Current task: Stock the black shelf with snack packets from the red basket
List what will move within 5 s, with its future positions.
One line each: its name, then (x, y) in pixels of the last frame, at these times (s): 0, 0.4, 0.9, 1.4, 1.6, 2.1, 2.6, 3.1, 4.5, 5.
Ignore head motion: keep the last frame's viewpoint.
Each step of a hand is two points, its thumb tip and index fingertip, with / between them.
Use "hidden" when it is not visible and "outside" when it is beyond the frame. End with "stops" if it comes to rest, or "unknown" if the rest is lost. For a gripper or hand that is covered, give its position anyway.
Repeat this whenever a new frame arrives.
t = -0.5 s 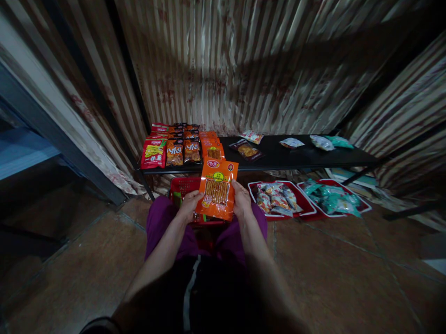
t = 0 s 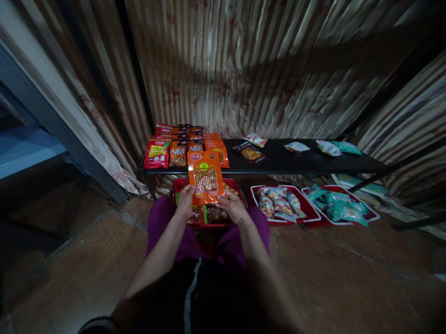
orange snack stick packet: (206, 178) (211, 176) (209, 177) (209, 184) (206, 179) (199, 181) (198, 181) (203, 184) (209, 186) (212, 185)
left hand: (197, 185)/(196, 186) (207, 194)/(205, 184) (204, 191)/(200, 184) (207, 188)/(206, 178) (199, 178)/(206, 178) (191, 175)/(197, 177) (186, 174)/(195, 176) (192, 175)/(196, 175) (199, 181)/(199, 177) (203, 196)/(204, 180)
right hand: (217, 197)/(216, 192) (220, 195)/(220, 190) (219, 197)/(219, 191) (211, 193)/(210, 189) (208, 197)/(205, 192) (203, 206)/(198, 194) (220, 193)/(220, 192) (217, 197)/(218, 193) (221, 195)/(220, 190) (223, 193)/(223, 190)

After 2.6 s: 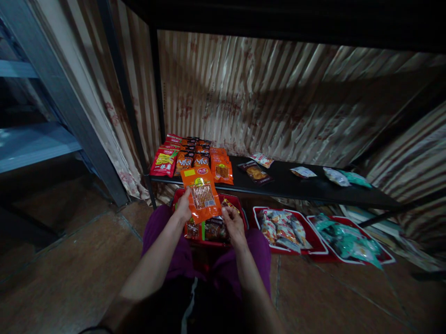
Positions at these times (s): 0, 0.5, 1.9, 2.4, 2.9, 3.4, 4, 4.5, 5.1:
orange snack stick packet: (201, 194) (206, 197) (211, 200) (214, 199) (215, 200) (215, 201) (215, 204) (219, 202) (220, 203)
left hand: (191, 185)/(199, 188) (196, 187)/(200, 187) (203, 194)/(203, 190) (205, 210)/(207, 194) (205, 214)/(208, 195) (208, 216)/(210, 197) (212, 221)/(217, 202) (211, 210)/(212, 204) (209, 211)/(207, 211)
right hand: (222, 209)/(222, 208) (219, 213)/(220, 209) (223, 211)/(222, 206) (225, 210)/(225, 206) (225, 210)/(225, 205) (225, 210)/(228, 200) (216, 208)/(218, 199) (227, 207)/(223, 204) (229, 208)/(226, 208)

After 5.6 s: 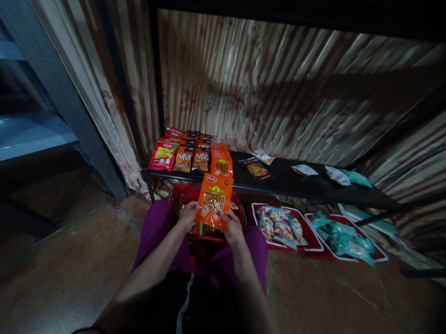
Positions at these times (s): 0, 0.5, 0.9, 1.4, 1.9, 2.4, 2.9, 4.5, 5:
orange snack stick packet: (214, 201) (216, 204) (223, 191) (226, 167) (224, 163) stops
left hand: (203, 205)/(201, 206) (206, 208)/(204, 210) (212, 196)/(212, 194) (217, 177)/(218, 169) (217, 175)/(222, 169) (221, 176)/(222, 172) (221, 179)/(224, 174) unknown
right hand: (220, 213)/(221, 207) (221, 215)/(221, 212) (228, 201)/(228, 198) (232, 175)/(232, 174) unknown

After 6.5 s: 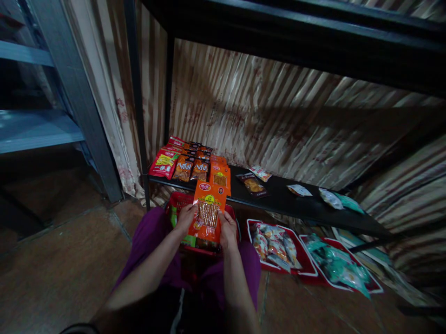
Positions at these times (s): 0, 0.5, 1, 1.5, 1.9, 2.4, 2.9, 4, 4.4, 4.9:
orange snack stick packet: (208, 212) (209, 209) (209, 209) (218, 205) (220, 203) (211, 191) (205, 205) (208, 203) (215, 193) (213, 193)
left hand: (199, 204)/(199, 209) (198, 192)/(198, 198) (199, 191)/(199, 194) (209, 212)/(209, 209) (208, 214)/(210, 209) (202, 206)/(202, 199) (193, 185)/(191, 181) (191, 188)/(192, 187) (190, 190)/(192, 178) (188, 181)/(189, 176)
right hand: (218, 211)/(218, 209) (222, 207)/(221, 206) (224, 206)/(223, 205) (233, 206)/(231, 206) (231, 207)/(232, 206) (217, 213)/(220, 203) (220, 222)/(220, 213) (233, 217)/(233, 211) (235, 215)/(233, 212) (223, 218)/(215, 213)

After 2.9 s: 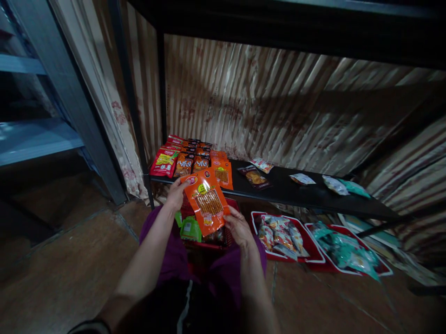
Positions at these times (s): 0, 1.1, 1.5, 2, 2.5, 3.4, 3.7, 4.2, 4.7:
orange snack stick packet: (207, 200) (210, 198) (216, 188) (213, 188) (206, 189) (209, 195) (210, 194) (208, 197) (208, 207)
left hand: (193, 182)/(191, 177) (191, 184)/(193, 183) (191, 186)/(192, 174) (188, 177)/(188, 173) (181, 179)/(181, 180) (191, 182)/(191, 179) (199, 189)/(198, 183) (198, 189)/(198, 186) (201, 193)/(201, 190)
right hand: (223, 216)/(222, 207) (235, 210)/(235, 204) (237, 208)/(235, 205) (225, 211)/(217, 208) (225, 210)/(235, 195) (227, 208)/(229, 208) (226, 207)/(228, 207) unknown

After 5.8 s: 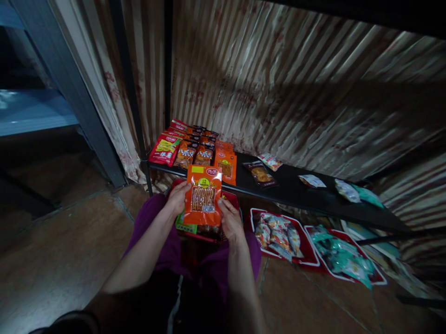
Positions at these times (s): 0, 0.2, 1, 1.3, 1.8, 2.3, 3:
orange snack stick packet: (203, 196) (204, 194) (207, 196) (208, 197) (208, 189) (216, 195) (212, 205)
left hand: (195, 184)/(193, 183) (195, 185)/(195, 182) (201, 194)/(202, 187) (205, 195)/(205, 189) (210, 194)/(210, 192) (206, 194)/(207, 192) (205, 205)/(204, 204)

